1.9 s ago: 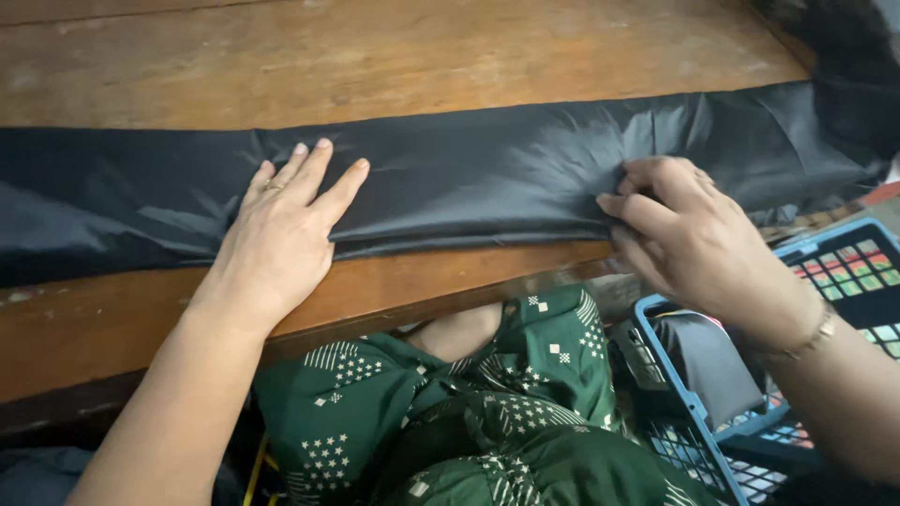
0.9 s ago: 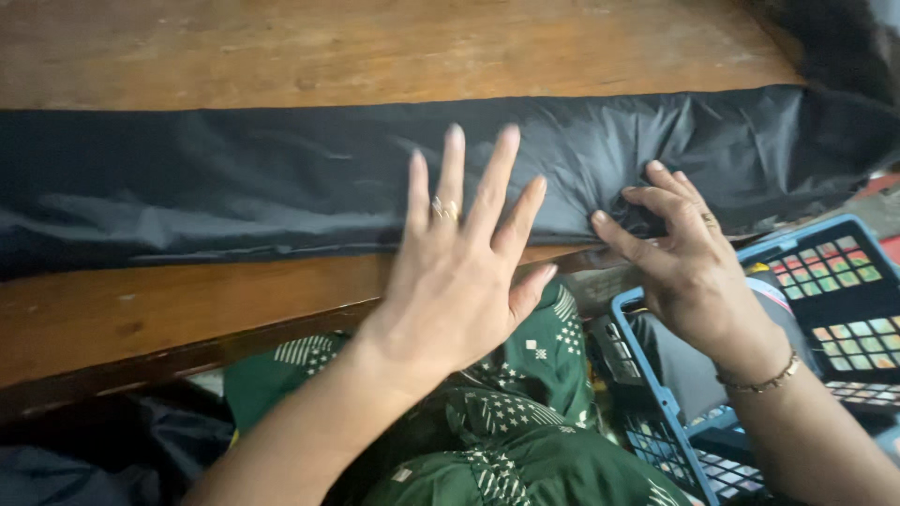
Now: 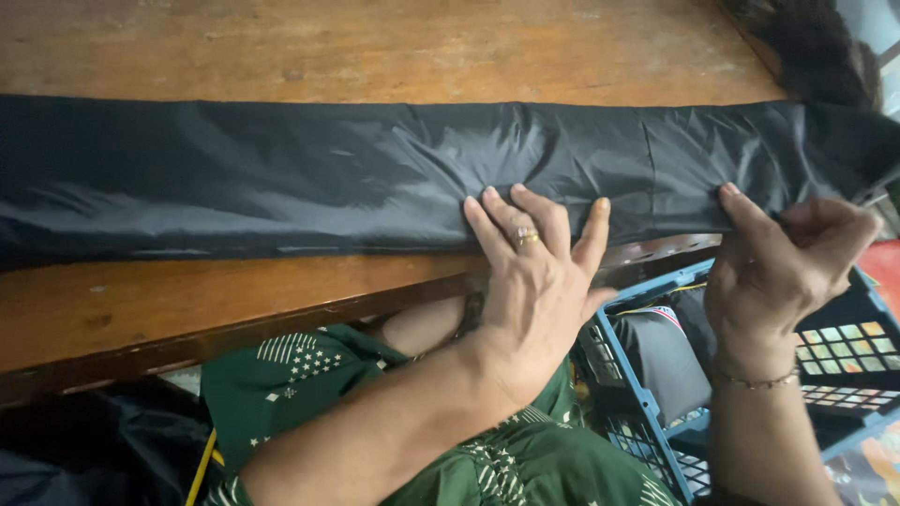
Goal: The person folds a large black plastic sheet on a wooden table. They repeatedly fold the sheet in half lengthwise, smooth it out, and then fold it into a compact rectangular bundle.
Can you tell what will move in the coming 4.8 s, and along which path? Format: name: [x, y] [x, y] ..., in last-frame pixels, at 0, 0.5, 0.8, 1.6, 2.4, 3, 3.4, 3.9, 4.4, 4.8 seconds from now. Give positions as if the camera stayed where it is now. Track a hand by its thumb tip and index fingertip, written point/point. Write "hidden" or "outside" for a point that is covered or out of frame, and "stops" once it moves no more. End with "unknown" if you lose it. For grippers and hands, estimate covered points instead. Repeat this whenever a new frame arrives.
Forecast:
black plastic sheet: [373, 179] [349, 180] [323, 178] [313, 186] [312, 199] [260, 253] [209, 264] [258, 190] [226, 210] [184, 194]
left hand: [612, 307]/[607, 207] [561, 282]/[580, 228] [563, 290]/[567, 235] [578, 309]/[588, 276] [579, 306]/[582, 262] [454, 364]/[429, 332] [132, 346]/[161, 318] [231, 297]/[210, 234] [484, 223]/[416, 133] [346, 197]/[307, 140]
right hand: [758, 217]/[733, 195] [673, 245]/[702, 166] [517, 223]/[500, 225] [493, 95]/[490, 67] [464, 74]/[442, 5] [363, 126]/[413, 122] [415, 92]/[445, 104] [364, 147]/[432, 137] [372, 173]/[428, 159] [371, 98]/[368, 44]

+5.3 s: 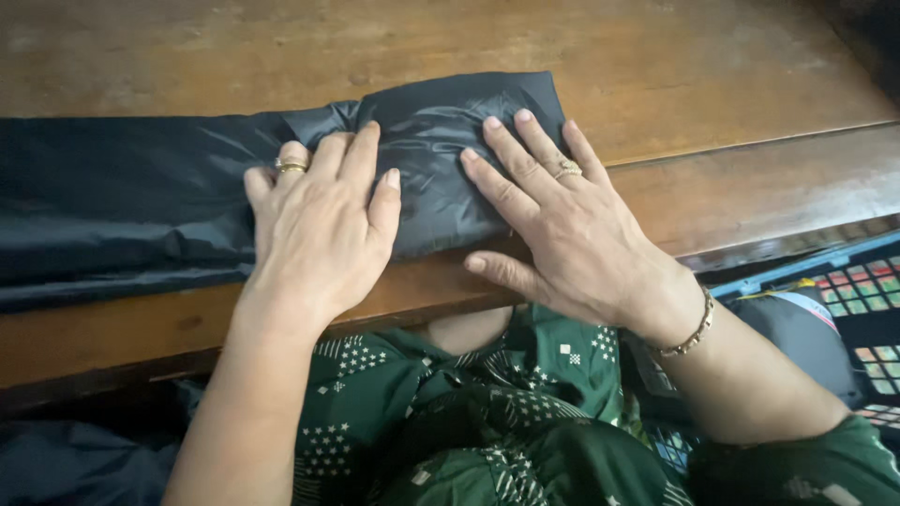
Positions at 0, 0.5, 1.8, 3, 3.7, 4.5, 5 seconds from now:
black plastic sheet: [267, 190] [223, 197] [271, 271] [246, 324] [248, 322] [319, 270] [337, 245]
left hand: [390, 180]/[373, 133] [333, 180]/[332, 135] [427, 282]/[392, 224] [142, 478]/[175, 474] [114, 475]/[95, 445] [180, 464]/[69, 413] [301, 417]/[186, 198]
right hand: [469, 269]/[466, 160] [403, 209]/[401, 140] [490, 219]/[474, 223] [431, 324]/[341, 291] [380, 376]/[356, 304] [530, 238]/[515, 191] [473, 257]/[475, 166]

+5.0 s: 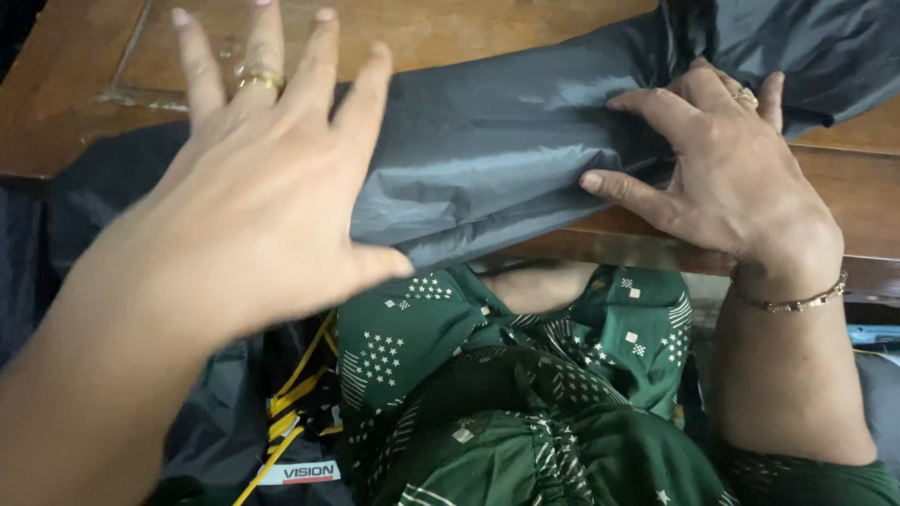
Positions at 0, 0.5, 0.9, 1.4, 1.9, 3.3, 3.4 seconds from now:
black plastic sheet: [464, 155] [470, 135] [484, 146] [473, 128] [452, 144] [447, 162] [443, 167]
left hand: [407, 286]/[378, 54] [407, 237]/[375, 108] [416, 141]/[390, 116] [341, 120]/[366, 143] [342, 143]/[360, 169] [365, 220]/[377, 209] [345, 217]/[356, 216]
right hand: [595, 195]/[621, 108] [602, 138]/[604, 92] [614, 136]/[609, 95] [568, 156]/[597, 70] [564, 146]/[566, 93] [621, 179]/[526, 128] [619, 174]/[529, 140]

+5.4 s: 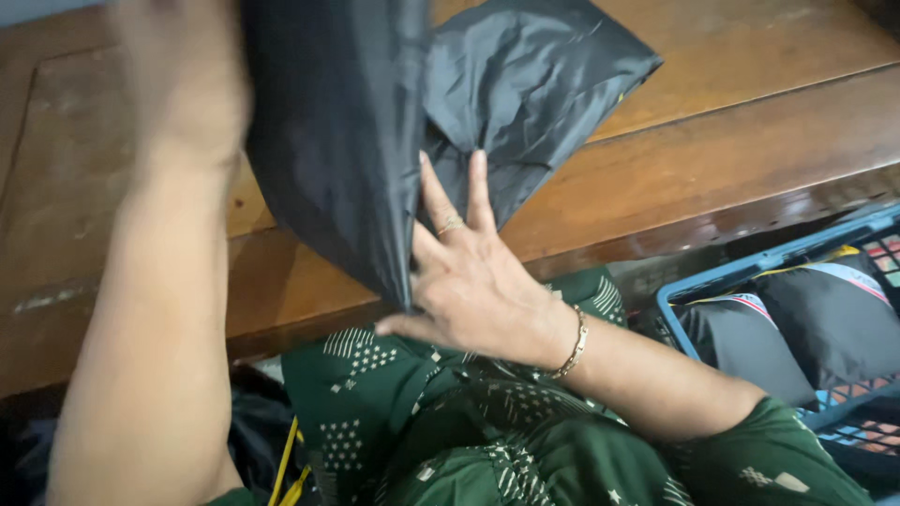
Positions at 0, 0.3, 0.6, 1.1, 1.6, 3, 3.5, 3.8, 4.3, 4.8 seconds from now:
black plastic sheet: [401, 134] [451, 133] [472, 137] [488, 137] [487, 146] [561, 220] [560, 208] [565, 206] [567, 206] [578, 199]
right hand: [374, 343]/[414, 286] [382, 341]/[374, 265] [390, 340]/[390, 270] [395, 336]/[389, 255] [416, 325]/[421, 289] [842, 379]/[818, 331] unknown

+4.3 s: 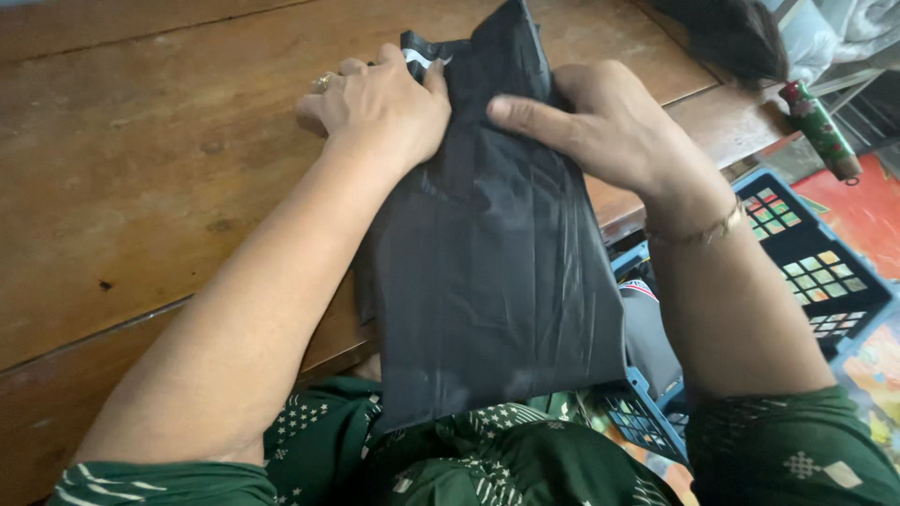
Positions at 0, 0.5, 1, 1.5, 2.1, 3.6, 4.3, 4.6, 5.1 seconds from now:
black plastic sheet: [485, 232] [493, 222] [492, 227] [498, 225] [463, 251] [476, 252] [472, 253] [472, 248] [477, 240]
left hand: [434, 70]/[393, 82] [416, 50]/[368, 60] [466, 75]/[360, 61] [454, 82]/[355, 70] [469, 115]/[378, 103] [519, 166]/[533, 136] [482, 109]/[516, 123] [469, 95]/[515, 122] [377, 61]/[412, 99]
right hand: [503, 108]/[565, 131] [509, 106]/[509, 144] [493, 107]/[507, 108] [613, 249]/[590, 115] [537, 290]/[564, 218] [627, 305]/[581, 216] [538, 270]/[511, 220] [531, 267]/[498, 239] [529, 260]/[497, 232]

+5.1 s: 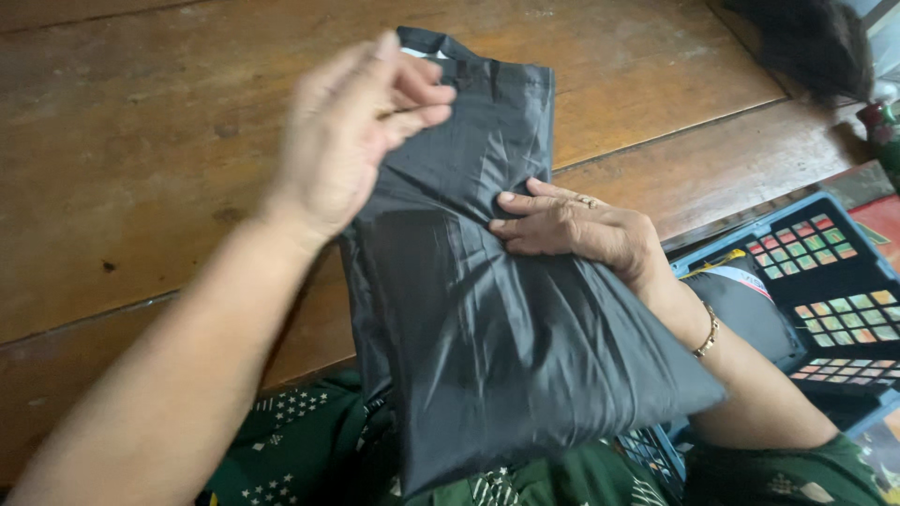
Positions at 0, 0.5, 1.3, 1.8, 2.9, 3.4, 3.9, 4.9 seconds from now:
black plastic sheet: [485, 267] [486, 253] [494, 186] [447, 130] [444, 142] [418, 132] [350, 77] [322, 84]
left hand: [389, 62]/[428, 105] [322, 370]/[370, 244] [429, 300]/[411, 265] [399, 150]/[338, 154] [442, 78]/[343, 58] [387, 48]/[338, 95] [320, 131]/outside [340, 172]/outside
right hand: [540, 299]/[509, 259] [548, 301]/[508, 249] [585, 289]/[554, 246] [519, 97]/[496, 148] [476, 114]/[507, 49] [468, 131]/[431, 91] [419, 169]/[423, 1] [381, 164]/[343, 98]

